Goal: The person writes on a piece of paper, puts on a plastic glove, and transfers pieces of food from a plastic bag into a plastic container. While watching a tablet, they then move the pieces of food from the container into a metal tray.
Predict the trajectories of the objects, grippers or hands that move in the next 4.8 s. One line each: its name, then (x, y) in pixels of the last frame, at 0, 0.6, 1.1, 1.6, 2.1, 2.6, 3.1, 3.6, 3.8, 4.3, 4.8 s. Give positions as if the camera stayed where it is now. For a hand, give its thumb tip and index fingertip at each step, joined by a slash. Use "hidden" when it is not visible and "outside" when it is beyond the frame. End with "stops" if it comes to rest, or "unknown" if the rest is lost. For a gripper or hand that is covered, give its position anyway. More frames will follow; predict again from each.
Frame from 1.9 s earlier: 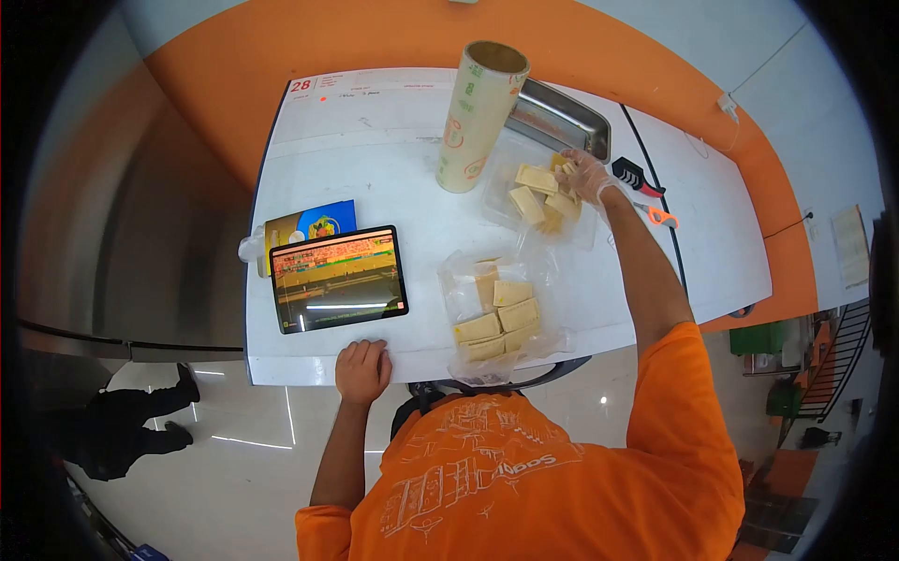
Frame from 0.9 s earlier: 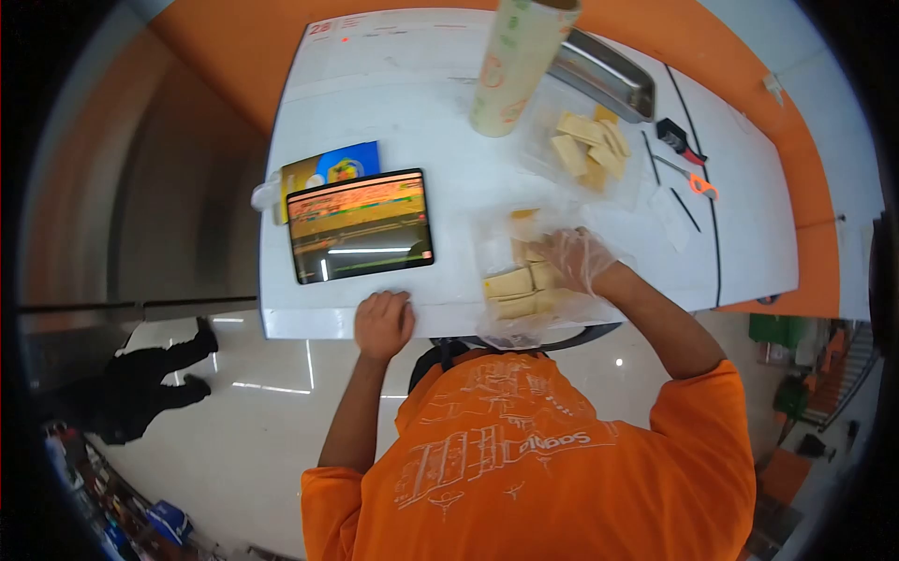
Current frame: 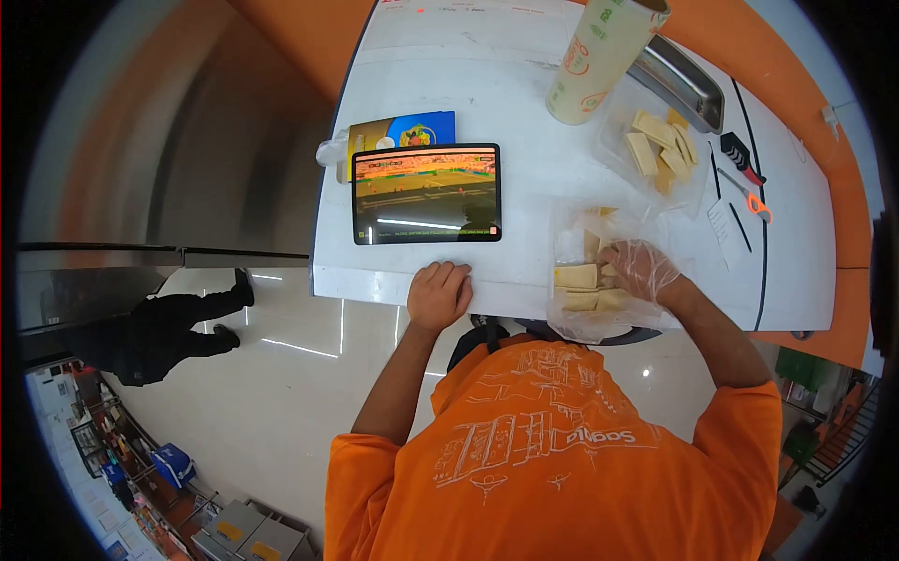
stack of pale yellow food slices: (608, 266) (609, 257) (612, 242) (628, 238) (652, 234) (711, 156) (702, 150) (679, 117) (672, 109) (672, 102) (670, 100)
right hand: (616, 275)/(605, 257) (622, 269)/(611, 246) (616, 250)/(609, 233) (626, 241)/(611, 213) (647, 243)/(635, 201) (722, 137)/(687, 122) (712, 131)/(680, 117) (672, 116)/(672, 100) (667, 112)/(667, 88) (669, 110)/(670, 84) (671, 103)/(661, 89)

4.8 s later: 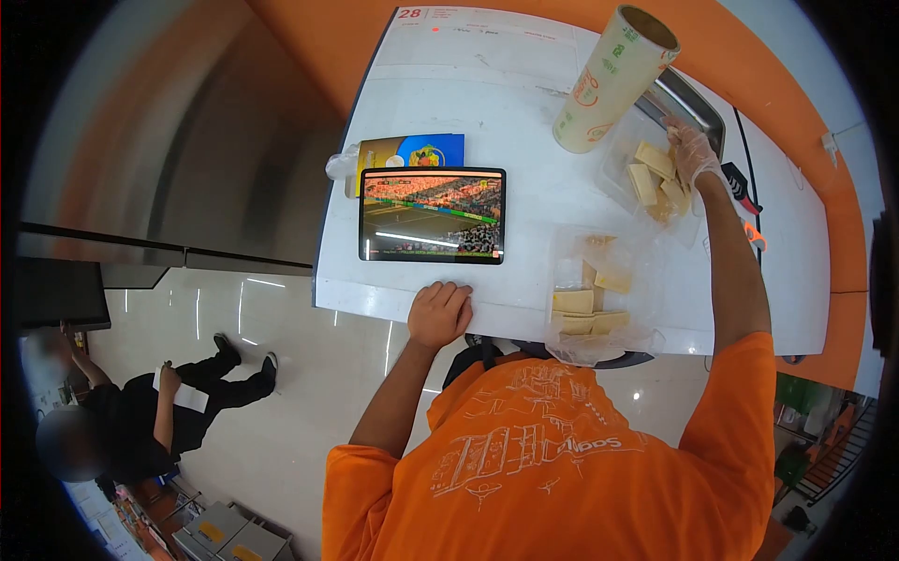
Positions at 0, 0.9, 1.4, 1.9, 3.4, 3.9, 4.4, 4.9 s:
stack of pale yellow food slices: (673, 132) (653, 131) (646, 134) stops
stack of pale yellow food slices: (612, 280) (612, 280) (612, 280) hidden hidden hidden (593, 287) (590, 295)
right hand: (673, 135)/(664, 120) (652, 126)/(644, 118) (651, 238)/(645, 232) (596, 285)/(599, 249) (599, 291)/(598, 265) (599, 294)/(603, 271) (588, 296)/(583, 274) (568, 313)/(564, 289)

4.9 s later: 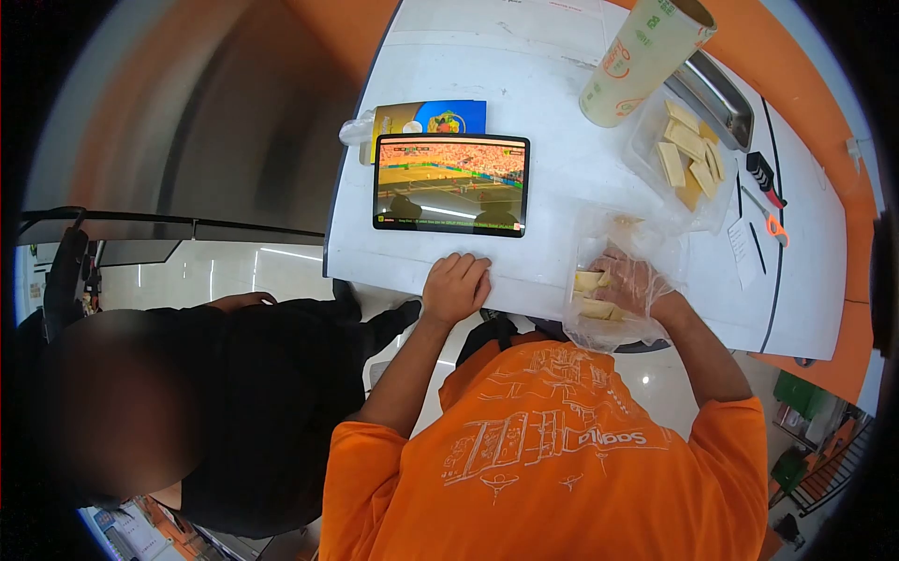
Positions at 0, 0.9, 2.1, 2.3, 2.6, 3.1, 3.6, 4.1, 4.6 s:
stack of pale yellow food slices: (621, 277) (613, 289) (689, 296) (709, 293) (727, 287) (763, 239) (702, 151) stops
left hand: (484, 274)/(487, 264) (485, 273)/(488, 264) (351, 328)/(350, 253) (313, 338)/(337, 265) (347, 316)/(373, 262) (522, 289)/(529, 286) (499, 301)/(500, 293) (508, 299)/(510, 292) (514, 294)/(515, 287)
right hand: (598, 294)/(594, 269) (602, 304)/(604, 281) (699, 253)/(677, 276) (726, 254)/(705, 259) (743, 252)/(725, 246) (767, 202)/(753, 177) (701, 167)/(703, 136) (707, 150)/(709, 125) (678, 129)/(676, 115)

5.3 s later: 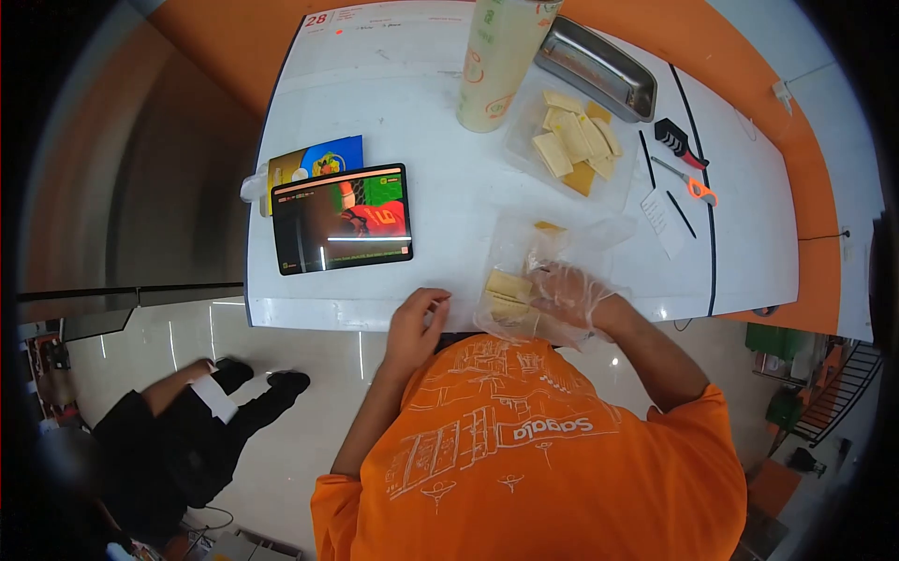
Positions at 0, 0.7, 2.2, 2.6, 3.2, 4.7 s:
stack of pale yellow food slices: (508, 307) (507, 312) (545, 291) (556, 295) (647, 158) (625, 141)
left hand: (440, 302)/(441, 295) (476, 313)/(470, 314) (466, 302)/(463, 300) (461, 300)/(460, 297) (416, 303)/(416, 296) (421, 303)/(421, 293)
right hand: (535, 305)/(532, 283) (508, 327)/(515, 311) (558, 304)/(523, 286) (568, 307)/(521, 283) (639, 153)/(631, 136) (537, 316)/(532, 298)

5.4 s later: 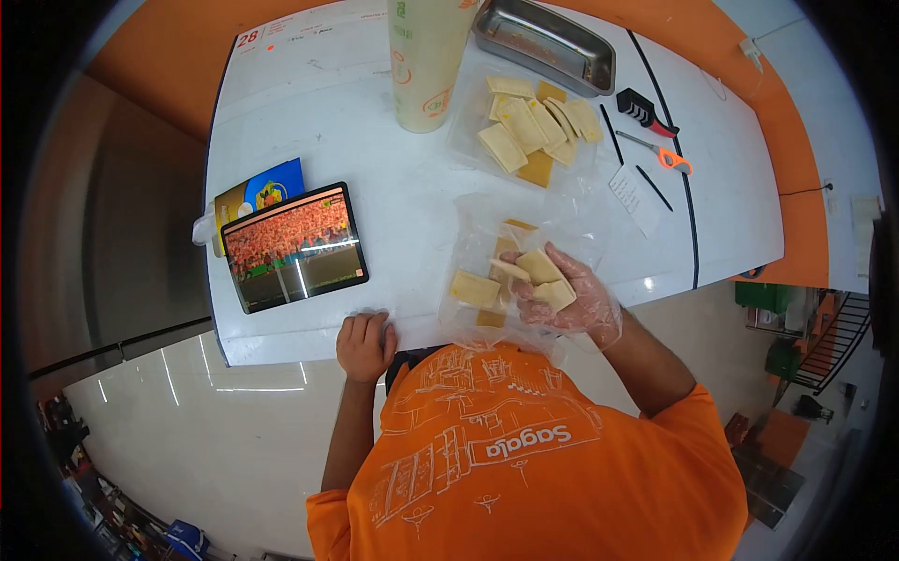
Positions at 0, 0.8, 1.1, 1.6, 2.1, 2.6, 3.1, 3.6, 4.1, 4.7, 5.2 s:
stack of pale yellow food slices: (542, 279) (476, 272) (474, 270) (533, 267) (470, 287) (471, 292) (514, 263) (505, 270) (505, 271) (505, 263) (504, 261)
right hand: (546, 245)/(501, 255) (475, 287)/(468, 256) (478, 293)/(467, 265) (523, 236)/(509, 236) (472, 305)/(481, 277) (480, 306)/(477, 288) (514, 279)/(517, 262) (500, 274)/(502, 263) (501, 268)/(500, 265) (500, 254)/(501, 259) (500, 254)/(502, 263)

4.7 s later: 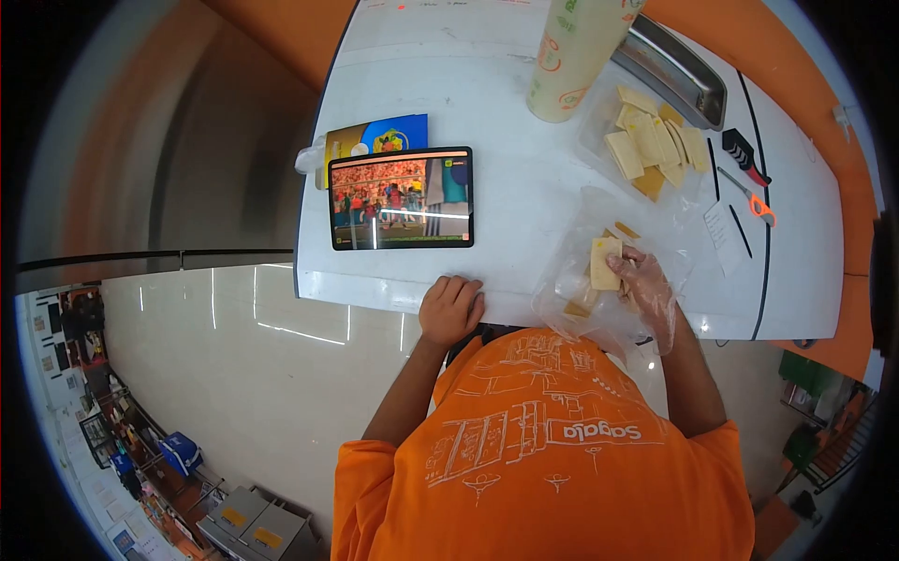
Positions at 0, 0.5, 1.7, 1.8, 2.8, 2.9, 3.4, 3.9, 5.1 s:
stack of pale yellow food slices: (605, 264) (605, 262) (574, 281) (572, 278) (572, 284) (573, 285) (567, 289) (568, 291) (578, 294)
right hand: (606, 254)/(602, 259) (605, 254)/(602, 263) (571, 278)/(581, 266) (576, 280)/(584, 263) (566, 300)/(569, 275) (574, 300)/(575, 277) (585, 321)/(580, 311) (595, 318)/(582, 310) (603, 301)/(611, 293)

